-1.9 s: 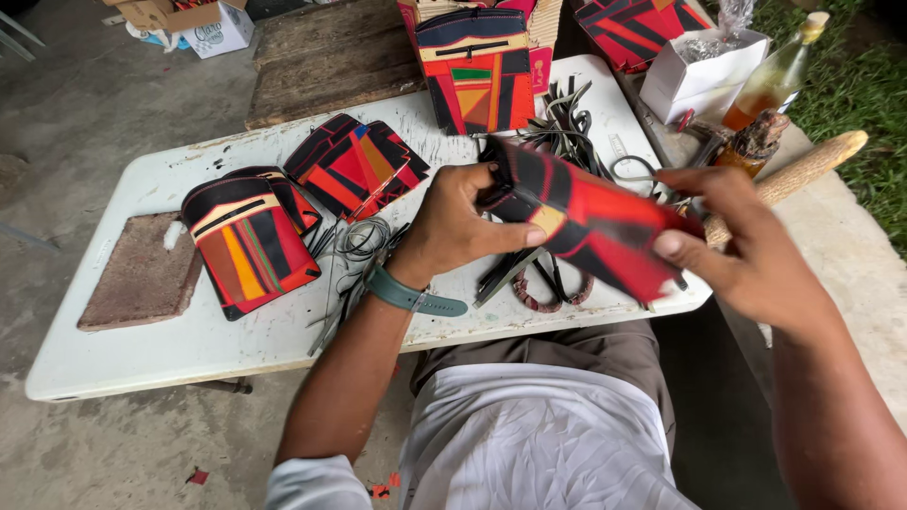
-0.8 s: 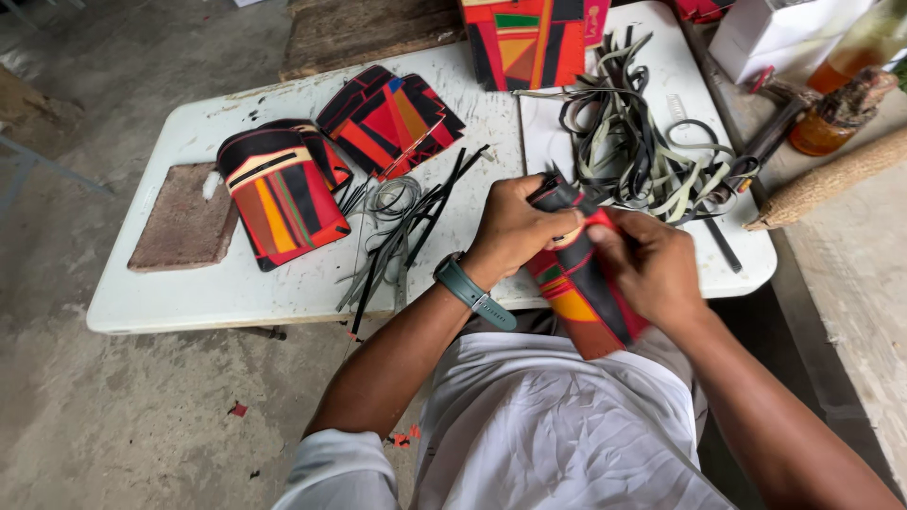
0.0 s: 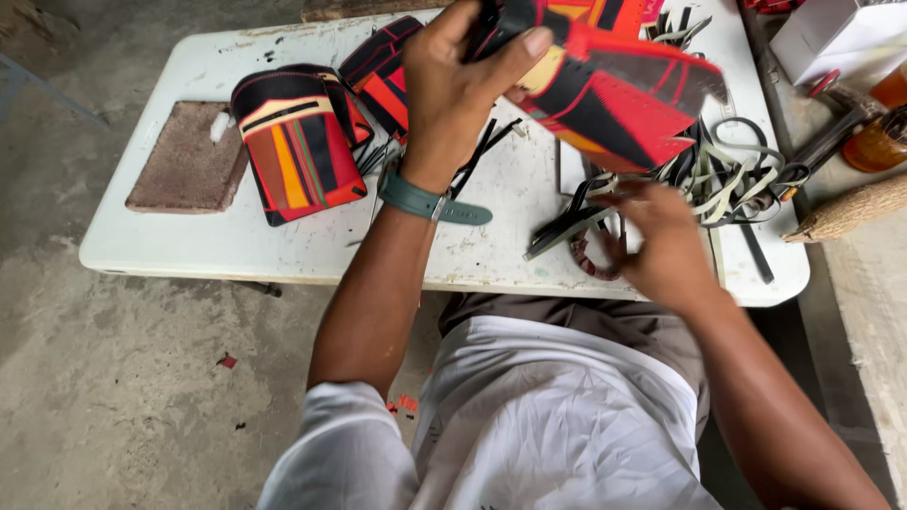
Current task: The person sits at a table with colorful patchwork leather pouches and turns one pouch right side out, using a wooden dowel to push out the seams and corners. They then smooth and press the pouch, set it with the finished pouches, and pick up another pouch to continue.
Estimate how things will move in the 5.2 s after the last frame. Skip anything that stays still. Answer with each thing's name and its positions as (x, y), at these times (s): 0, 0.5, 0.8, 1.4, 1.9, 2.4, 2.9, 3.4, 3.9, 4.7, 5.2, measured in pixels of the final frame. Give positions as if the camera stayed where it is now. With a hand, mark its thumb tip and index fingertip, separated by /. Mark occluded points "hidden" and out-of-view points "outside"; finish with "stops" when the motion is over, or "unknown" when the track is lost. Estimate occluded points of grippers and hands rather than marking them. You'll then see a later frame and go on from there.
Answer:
open-ended red and black patchwork pouch: (602, 82) (506, 59) (553, 71) (599, 165) (598, 166) (576, 141) (566, 114) (567, 114) (573, 125) stops
tangled pile of black and grey leather strips: (687, 167) (682, 128) (696, 164) (698, 153) (698, 153) (702, 138) (695, 119) (692, 119) (689, 154) stops
left hand: (542, 41)/(531, 32) (405, 54)/(396, 48) (476, 112)/(463, 93) (549, 214)/(547, 207) (519, 227)/(495, 197) (564, 208)/(536, 150) (536, 176)/(511, 138) (542, 169)/(523, 139) (484, 190)/(478, 181) (353, 163)/(355, 172) (312, 211)/(320, 171)
right hand: (619, 233)/(613, 195) (667, 228)/(654, 222) (752, 251)/(717, 234) (606, 278)/(611, 250) (635, 247)/(638, 228) (650, 225)/(639, 197) (654, 205)/(701, 139) (691, 158)/(694, 159) (603, 181)/(615, 181) (479, 252)/(471, 241) (476, 258)/(469, 247)

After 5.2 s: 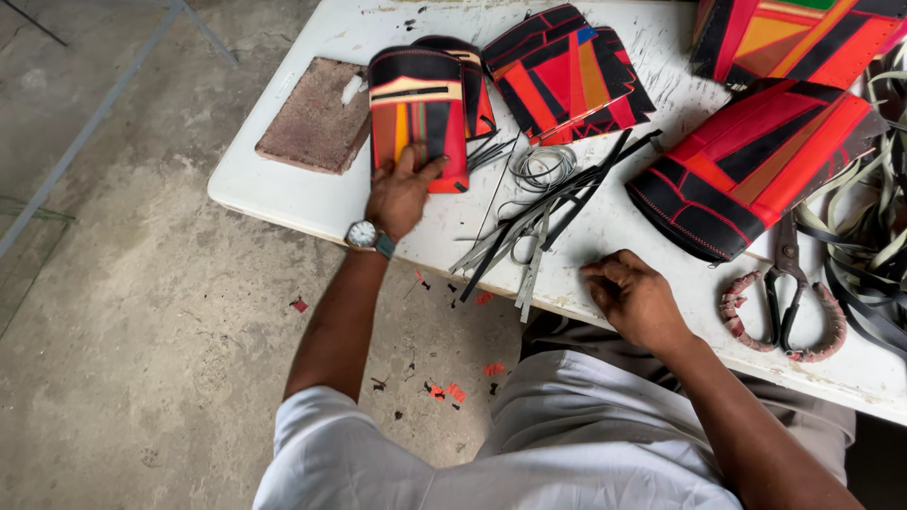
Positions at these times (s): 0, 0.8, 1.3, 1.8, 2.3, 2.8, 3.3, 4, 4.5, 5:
open-ended red and black patchwork pouch: (751, 167) (751, 167) (751, 167) (751, 167) (751, 167) (752, 170) (712, 178) (742, 266) outside outside
patchwork pouch with cream band and yellow stripe: (418, 120) (391, 122) stops
short thin black strip: hidden hidden (526, 117) (519, 158) (616, 198) (858, 279) outside outside outside outside
left hand: (427, 194)/(445, 157) (538, 171)/(538, 168) (535, 137)/(535, 94) (537, 147)/(544, 137) (627, 193)/(618, 191) (690, 251)/(657, 175) (611, 213)/(604, 189) (653, 203)/(668, 178) outside outside
right hand: (591, 286)/(586, 272) (594, 290)/(587, 277) (601, 241)/(612, 216) (613, 162)/(615, 133) (620, 243)/(615, 216) (835, 299)/(835, 293) (863, 294)/(866, 284) (870, 309)/outside outside outside

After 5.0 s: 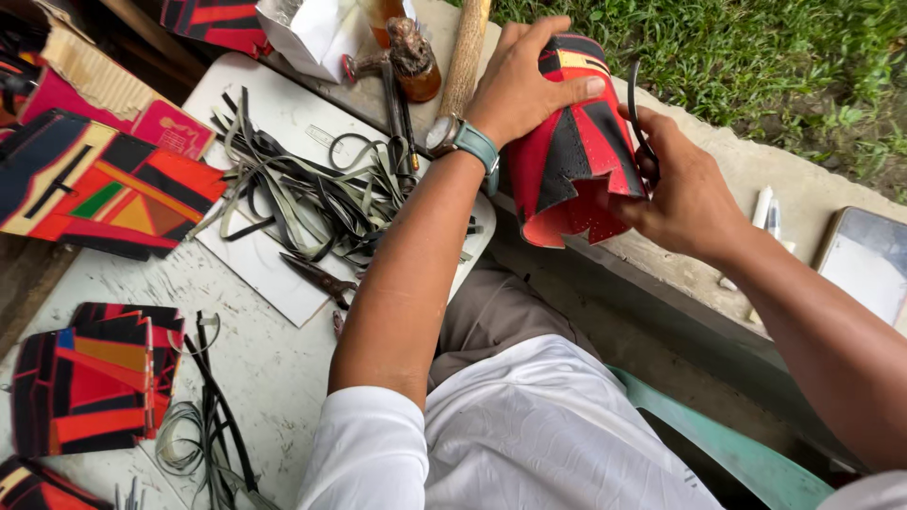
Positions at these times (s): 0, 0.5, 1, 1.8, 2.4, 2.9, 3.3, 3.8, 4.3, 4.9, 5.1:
open-ended red and black patchwork pouch: (574, 142) (577, 134) (600, 123) (606, 121) (617, 116) (581, 114) (570, 117) (327, 212) (241, 333) (262, 321) (258, 324)
left hand: (594, 91)/(561, 21) (597, 86)/(568, 21) (561, 208)/(541, 135) (545, 209)/(545, 130) (564, 206)/(551, 200) (521, 200)/(520, 194) (513, 197)/(526, 189) (350, 336)/(361, 323) (295, 372)/(180, 393) (283, 293)/(236, 279) (278, 290)/(234, 271)
right hand: (612, 204)/(635, 112) (564, 218)/(562, 188) (576, 151)/(584, 96) (581, 196)/(577, 136) (584, 193)/(575, 176) (551, 183)/(548, 190) (558, 188)/(550, 181) (391, 264)/(374, 252) (306, 367)/(290, 361) (306, 360)/(297, 343) (304, 368)/(304, 360)

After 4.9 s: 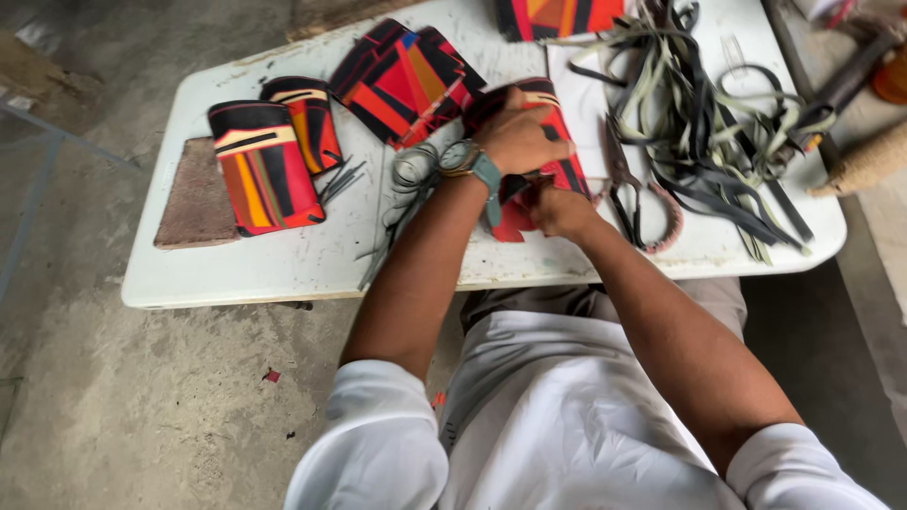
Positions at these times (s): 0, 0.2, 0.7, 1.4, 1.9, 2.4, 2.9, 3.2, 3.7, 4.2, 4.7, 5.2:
left hand: (573, 151)/(546, 111) (573, 145)/(550, 104) (582, 152)/(557, 114) (588, 158)/(563, 117) (584, 159)/(561, 112) (587, 157)/(561, 119) (589, 155)/(563, 114) (587, 156)/(563, 114) (574, 154)/(559, 106) (564, 181)/(554, 104) (547, 163)/(557, 110) (549, 158)/(555, 111)
right hand: (521, 212)/(524, 195) (518, 215)/(519, 211) (534, 211)/(529, 198) (543, 213)/(563, 193) (550, 223)/(570, 182) (556, 218)/(572, 177) (544, 219)/(571, 180) (543, 220)/(571, 181) (538, 219)/(541, 202) (539, 221)/(531, 210) (534, 232)/(524, 208) (540, 226)/(542, 207)

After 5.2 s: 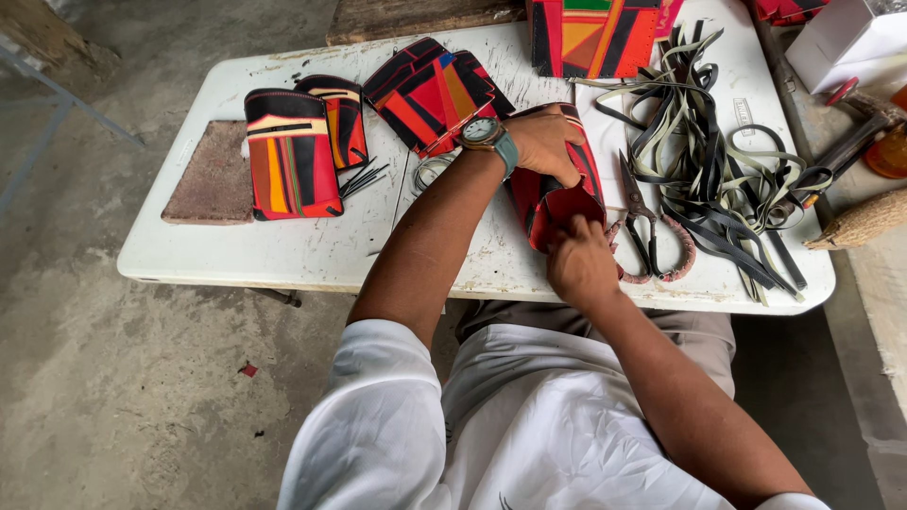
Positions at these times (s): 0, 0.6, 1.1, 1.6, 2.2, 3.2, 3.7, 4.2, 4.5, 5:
left hand: (570, 185)/(578, 143) (577, 195)/(587, 149) (578, 196)/(587, 150) (564, 186)/(573, 152) (557, 188)/(568, 153) (550, 187)/(562, 154) (554, 183)/(564, 151) stops
right hand: (551, 248)/(555, 231) (552, 228)/(552, 225) (556, 232)/(560, 226) (559, 271)/(544, 234) (540, 267)/(545, 227) (536, 251)/(537, 210) (539, 248)/(540, 214) (535, 241)/(535, 222) (531, 219)/(535, 209) (529, 229)/(536, 203)

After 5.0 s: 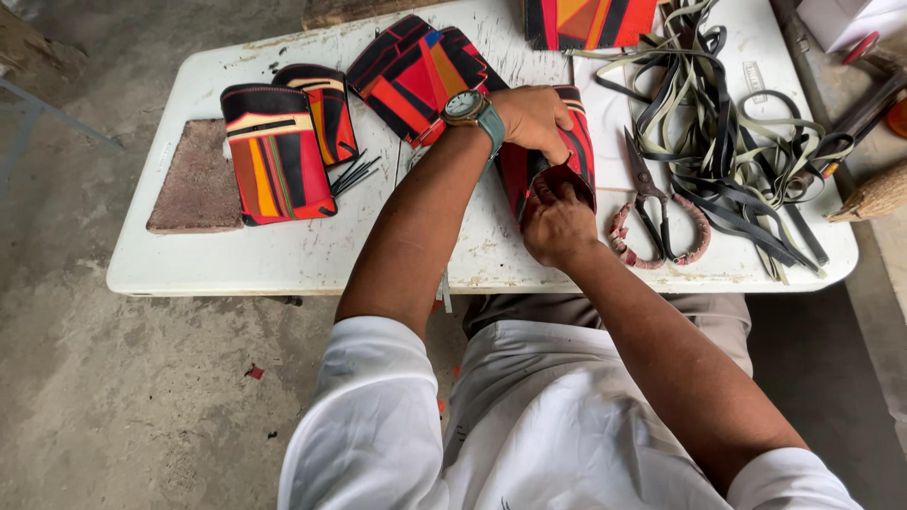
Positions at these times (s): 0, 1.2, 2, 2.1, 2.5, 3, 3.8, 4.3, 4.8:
open-ended red and black patchwork pouch: (547, 156) (545, 149) (546, 215) (543, 221) (540, 211) (544, 210) stops
left hand: (554, 159)/(563, 126) (551, 148)/(557, 129) (572, 199)/(548, 187) (568, 203)/(546, 189) (552, 209)/(551, 186) (548, 208)/(548, 185) (547, 213)/(555, 178) (552, 212)/(564, 175) (544, 213)/(551, 182)
right hand: (532, 215)/(537, 186) (515, 200)/(522, 158) (573, 345)/(551, 296) (564, 322)/(542, 282) (534, 242)/(534, 246) (548, 223)/(548, 228) (544, 219)/(545, 222) (547, 222)/(547, 224) (545, 227)/(546, 228)

